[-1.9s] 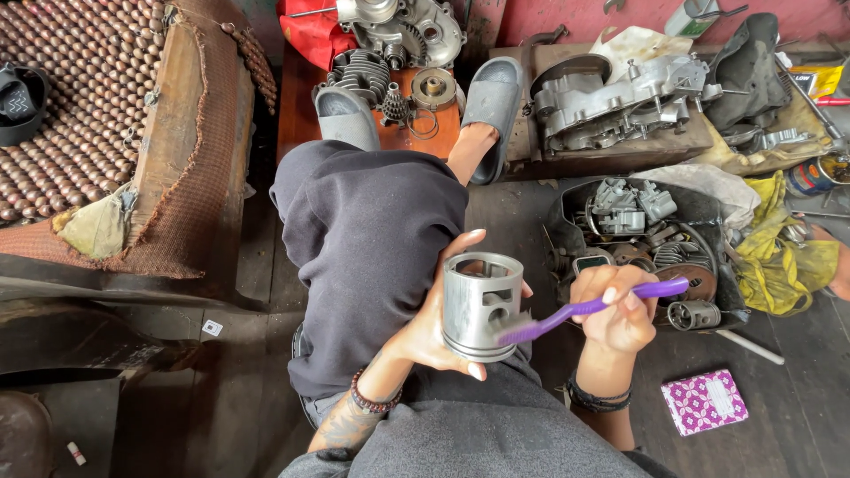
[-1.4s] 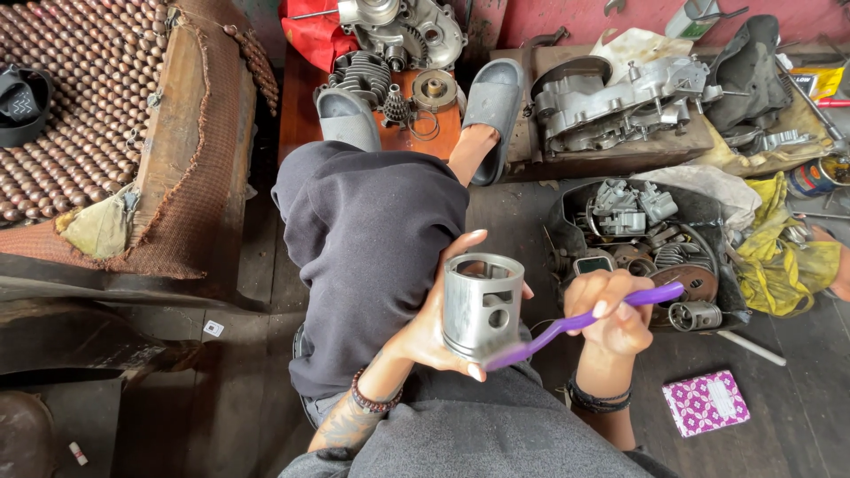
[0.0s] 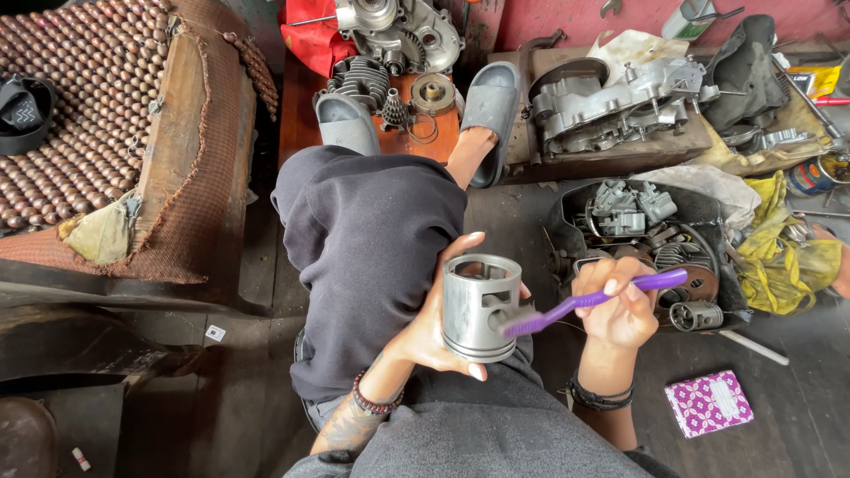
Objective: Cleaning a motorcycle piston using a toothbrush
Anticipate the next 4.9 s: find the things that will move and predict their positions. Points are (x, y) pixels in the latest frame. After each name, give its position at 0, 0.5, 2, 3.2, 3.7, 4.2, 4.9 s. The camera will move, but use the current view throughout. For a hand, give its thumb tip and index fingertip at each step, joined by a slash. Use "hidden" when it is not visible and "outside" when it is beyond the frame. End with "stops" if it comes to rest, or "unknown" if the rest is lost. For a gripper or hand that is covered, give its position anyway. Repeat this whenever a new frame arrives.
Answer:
silver metal piston: (481, 307) (479, 308) (491, 318) (483, 302) (474, 297) (466, 292) (473, 297)
purple toothbrush: (592, 300) (595, 304) (607, 320) (582, 291) (563, 291) (552, 278) (583, 269)
left hand: (485, 385)/(476, 232) (482, 385)/(474, 233) (485, 406)/(494, 238) (475, 375)/(478, 219) (474, 368)/(459, 218) (473, 352)/(452, 218) (485, 359)/(456, 224)
right hand: (627, 286)/(611, 294) (627, 288)/(612, 298) (644, 303)/(628, 311) (613, 293)/(603, 289) (599, 284)/(579, 285) (588, 264)/(570, 270) (620, 261)/(604, 263)

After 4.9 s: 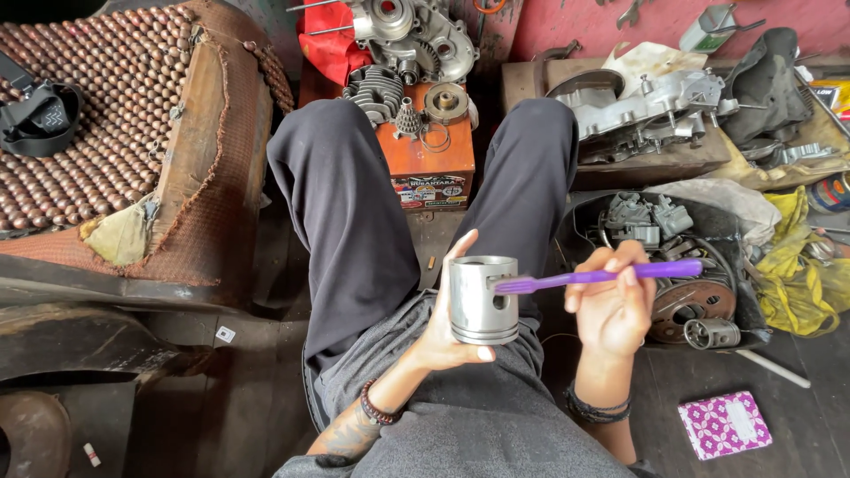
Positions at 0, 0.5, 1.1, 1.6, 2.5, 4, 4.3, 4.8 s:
silver metal piston: (483, 300) (491, 303) (477, 302) (481, 301) (479, 301) (452, 268) (444, 255) (444, 260)
purple toothbrush: (595, 276) (575, 297) (598, 283) (575, 295) (579, 292) (544, 327) (518, 300) (517, 294)
left hand: (494, 362)/(468, 228) (501, 369)/(475, 233) (496, 366)/(466, 227) (499, 366)/(472, 226) (496, 362)/(472, 226) (431, 305)/(461, 220) (393, 291)/(462, 224) (380, 276)/(455, 218)
right hand: (632, 268)/(617, 270) (606, 288)/(591, 290) (632, 272)/(618, 276) (607, 284)/(593, 287) (610, 282)/(595, 285) (555, 386)/(562, 369) (520, 339)/(529, 339) (524, 316)/(521, 297)

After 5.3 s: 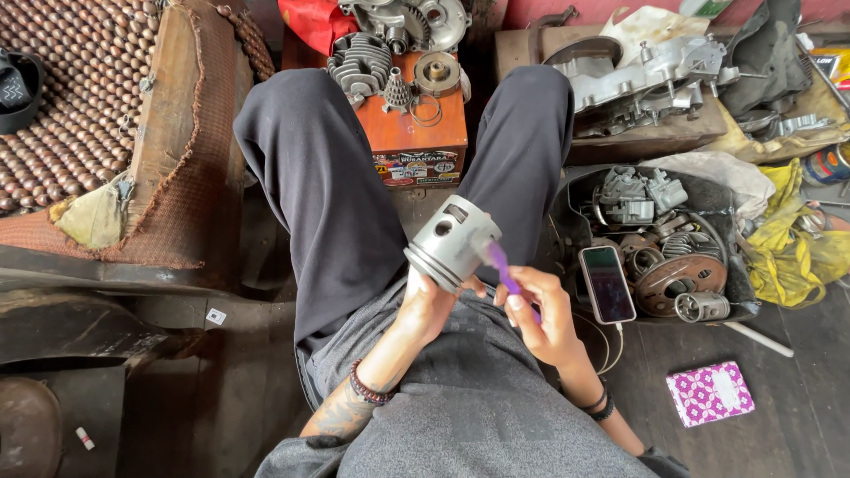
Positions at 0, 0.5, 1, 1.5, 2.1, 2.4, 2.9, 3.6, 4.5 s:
purple toothbrush: (509, 276) (514, 269) (506, 283) (494, 300) (505, 290) (489, 309) (507, 295) (503, 304) (517, 287)
left hand: (421, 277)/(456, 227) (409, 271)/(454, 217) (427, 298)/(437, 204) (409, 295)/(444, 208) (396, 284)/(454, 212) (412, 279)/(454, 209) (409, 286)/(456, 206) (413, 282)/(460, 208) (403, 290)/(455, 210)
right hand: (513, 296)/(509, 269) (522, 285)/(514, 261) (509, 296)/(500, 274) (500, 312)/(487, 291) (507, 303)/(499, 279) (499, 317)/(485, 305) (509, 305)/(500, 286) (509, 311)/(496, 296) (521, 296)/(505, 280)

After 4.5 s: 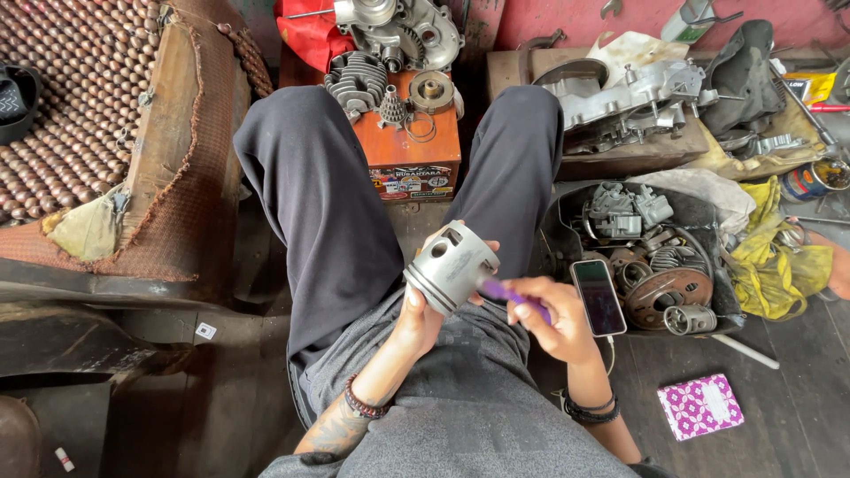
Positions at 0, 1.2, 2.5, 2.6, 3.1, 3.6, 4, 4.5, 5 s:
silver metal piston: (450, 268) (450, 269) (452, 271) (448, 272) (450, 266) (495, 265) (509, 258) (506, 262) (505, 264)
purple toothbrush: (513, 296) (506, 309) (501, 318) (506, 305) (502, 312) (527, 251) (536, 240) stops
left hand: (402, 297)/(453, 220) (411, 302)/(456, 220) (412, 306)/(456, 220) (410, 303)/(455, 221) (412, 302)/(455, 218) (515, 303)/(480, 222) (427, 167)/(407, 128) (417, 255)/(390, 240) (407, 225)/(377, 218)
right hand: (516, 305)/(501, 289) (508, 312)/(489, 295) (506, 320)/(489, 312) (509, 311)/(493, 299) (506, 315)/(486, 300) (505, 284)/(498, 225) (525, 268)/(511, 233) (527, 268)/(504, 228) (528, 272)/(501, 230)

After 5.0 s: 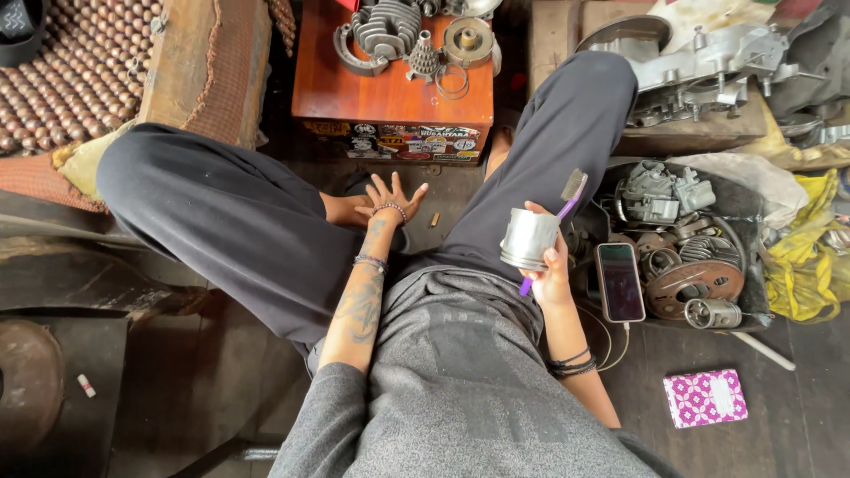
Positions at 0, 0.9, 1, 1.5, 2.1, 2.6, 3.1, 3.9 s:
silver metal piston: (530, 239) (532, 238) (537, 240) (478, 277) (495, 275) (473, 271) (479, 269) (493, 268)
purple toothbrush: (560, 216) (569, 216) (578, 216) (519, 254) (538, 308) (534, 290) (520, 315) (542, 285)
left hand: (426, 184)/(395, 174) (476, 207)/(472, 155) (497, 283)/(499, 165) (478, 340)/(480, 229) (474, 344)/(505, 214) (446, 326)/(486, 203) (451, 323)/(488, 200) (470, 331)/(507, 202)
right hand: (555, 250)/(530, 201) (553, 252)/(535, 200) (563, 261)/(543, 197) (532, 277)/(487, 231) (538, 309)/(511, 313) (536, 295)/(512, 307) (524, 316)/(502, 322) (548, 297)/(531, 313)

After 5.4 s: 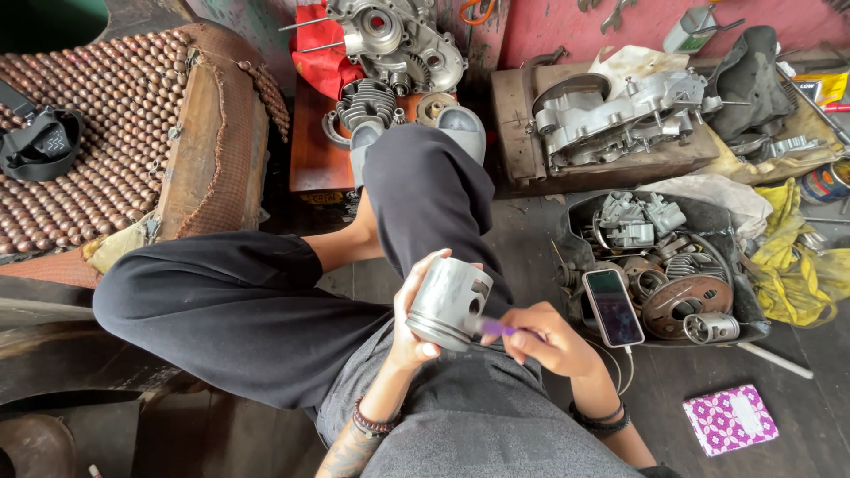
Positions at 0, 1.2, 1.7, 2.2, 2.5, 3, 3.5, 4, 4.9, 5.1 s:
silver metal piston: (449, 304) (455, 307) (458, 310) (458, 310) (452, 308) (453, 310) (452, 307) (472, 307) (454, 260) (445, 258)
purple toothbrush: (507, 331) (513, 308) (514, 338) (515, 344) (510, 344) (514, 315) (511, 321) (518, 316) (501, 287) (490, 292)
left hand: (435, 363)/(448, 248) (441, 367)/(456, 252) (441, 368)/(456, 253) (441, 370)/(460, 254) (432, 365)/(458, 255) (436, 367)/(456, 254) (432, 366)/(456, 251) (466, 368)/(473, 251) (427, 308)/(463, 204) (412, 304)/(449, 201)
right hand: (510, 336)/(493, 348) (523, 316)/(508, 335) (517, 341)/(499, 352) (518, 347)/(502, 354) (512, 346)/(496, 354) (517, 322)/(508, 343) (516, 326)/(502, 337) (520, 325)/(519, 347) (499, 292)/(483, 306) (488, 300)/(474, 308)

